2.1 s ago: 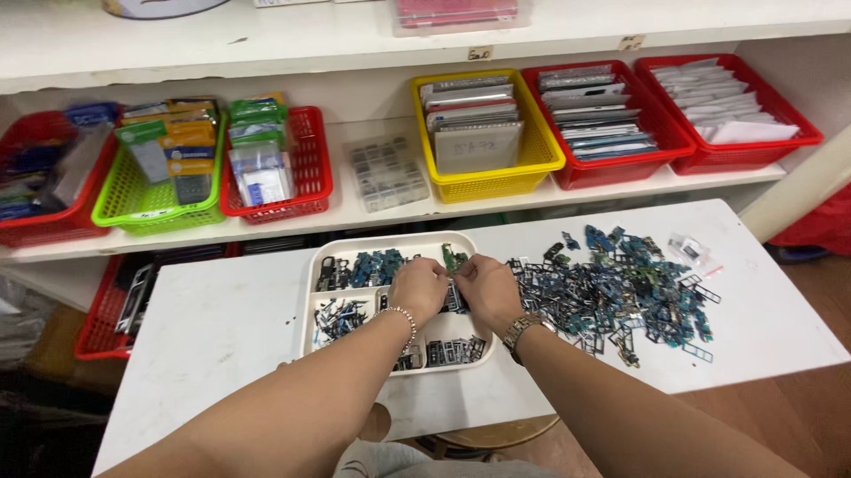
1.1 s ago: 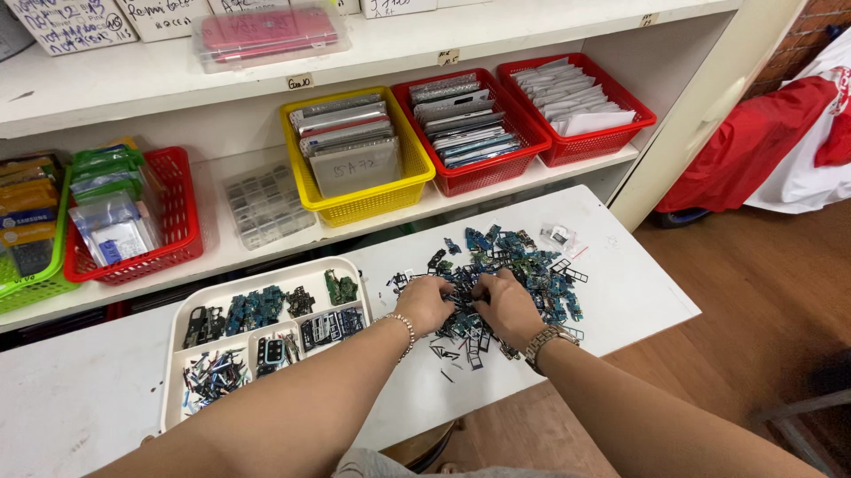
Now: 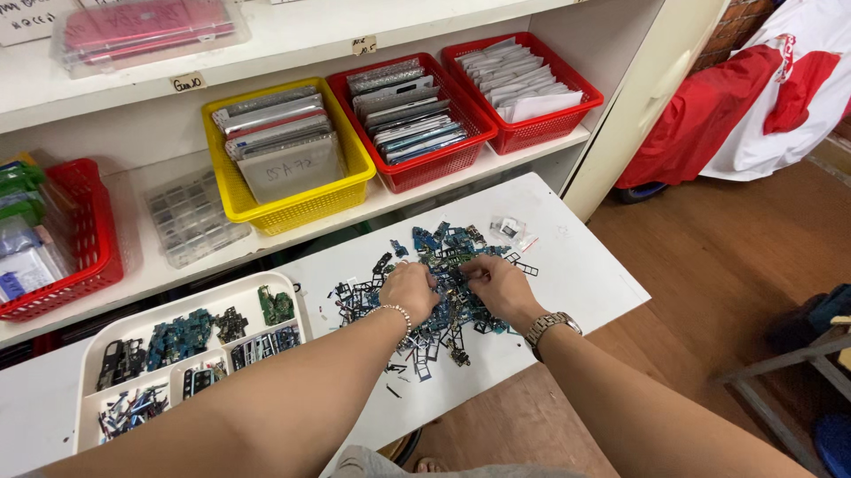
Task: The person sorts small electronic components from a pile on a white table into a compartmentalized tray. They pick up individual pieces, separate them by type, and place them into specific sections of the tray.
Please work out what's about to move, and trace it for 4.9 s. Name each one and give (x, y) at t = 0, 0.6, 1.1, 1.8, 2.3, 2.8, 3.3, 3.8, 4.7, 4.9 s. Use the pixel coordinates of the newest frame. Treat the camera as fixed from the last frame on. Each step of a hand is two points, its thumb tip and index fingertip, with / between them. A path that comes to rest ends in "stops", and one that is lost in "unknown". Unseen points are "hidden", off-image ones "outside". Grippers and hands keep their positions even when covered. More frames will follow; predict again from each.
small dark circuit board: hidden hidden (465, 283) (418, 281) (283, 308) (244, 320) (245, 314) hidden hidden hidden
left hand: (437, 301)/(430, 287) (435, 284)/(437, 277) (456, 280)/(457, 281) (407, 275)/(407, 279) (274, 300)/(277, 302) (236, 330)/(243, 342) (238, 318)/(241, 332) (334, 291)/(342, 295) (454, 314)/(453, 313) (458, 308)/(457, 307)
right hand: (471, 284)/(464, 271) (473, 281)/(470, 281) (476, 276)/(473, 279) (427, 277)/(426, 279) (288, 312)/(288, 303) (245, 315)/(256, 307) (247, 321)/(254, 311) (335, 290)/(339, 291) (465, 327)/(469, 308) (468, 313)/(468, 301)

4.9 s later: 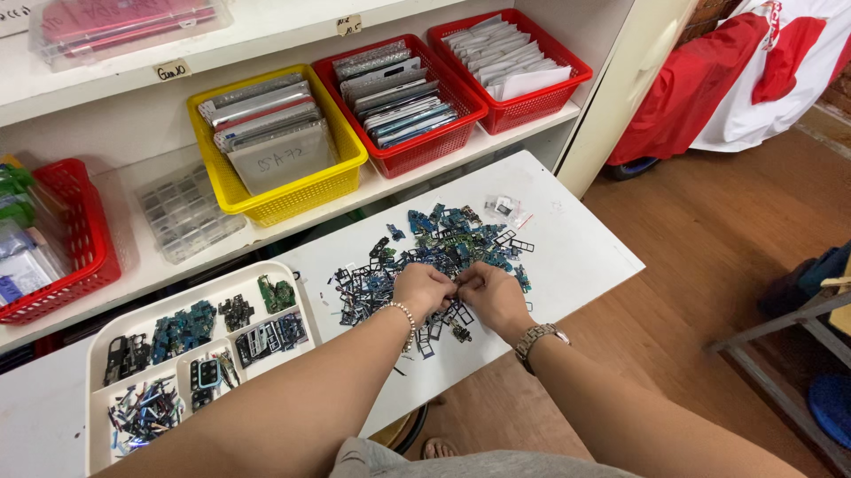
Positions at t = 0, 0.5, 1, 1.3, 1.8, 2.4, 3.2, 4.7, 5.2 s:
small dark green circuit board: (457, 283) (418, 273) (282, 297) (241, 304) (238, 298) hidden hidden hidden hidden
small blue SIM tray: hidden hidden hidden hidden hidden hidden (377, 282) (288, 312) (274, 326)
left hand: (452, 289)/(451, 288) (410, 267)/(411, 265) (281, 304)/(273, 299) (227, 311)/(232, 310) (227, 316)/(239, 306) (278, 289)/(283, 284) (366, 291)/(363, 282) (288, 320)/(284, 314) (277, 334)/(269, 325)
right hand: (462, 293)/(462, 281) (427, 273)/(425, 271) (287, 305)/(289, 292) (250, 306)/(255, 302) (245, 305)/(253, 298) (290, 280)/(300, 281) (391, 291)/(394, 278) (298, 322)/(304, 315) (283, 338)/(285, 331)

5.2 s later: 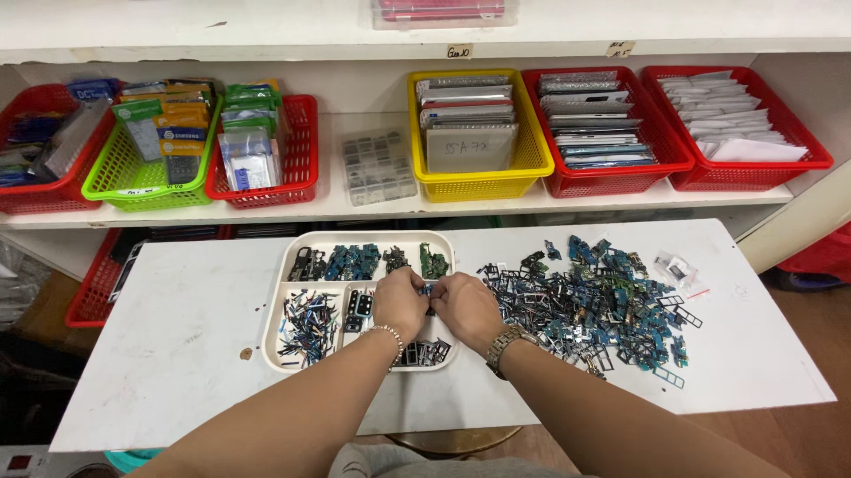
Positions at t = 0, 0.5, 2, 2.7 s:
small black SIM tray frame: hidden hidden (491, 269) (426, 324)
left hand: (423, 298)/(419, 287) (492, 304)/(494, 300) (483, 268)/(484, 269) (424, 337)/(420, 335)
right hand: (436, 304)/(436, 298) (501, 293)/(508, 270) (512, 269)/(502, 264) (431, 337)/(435, 328)

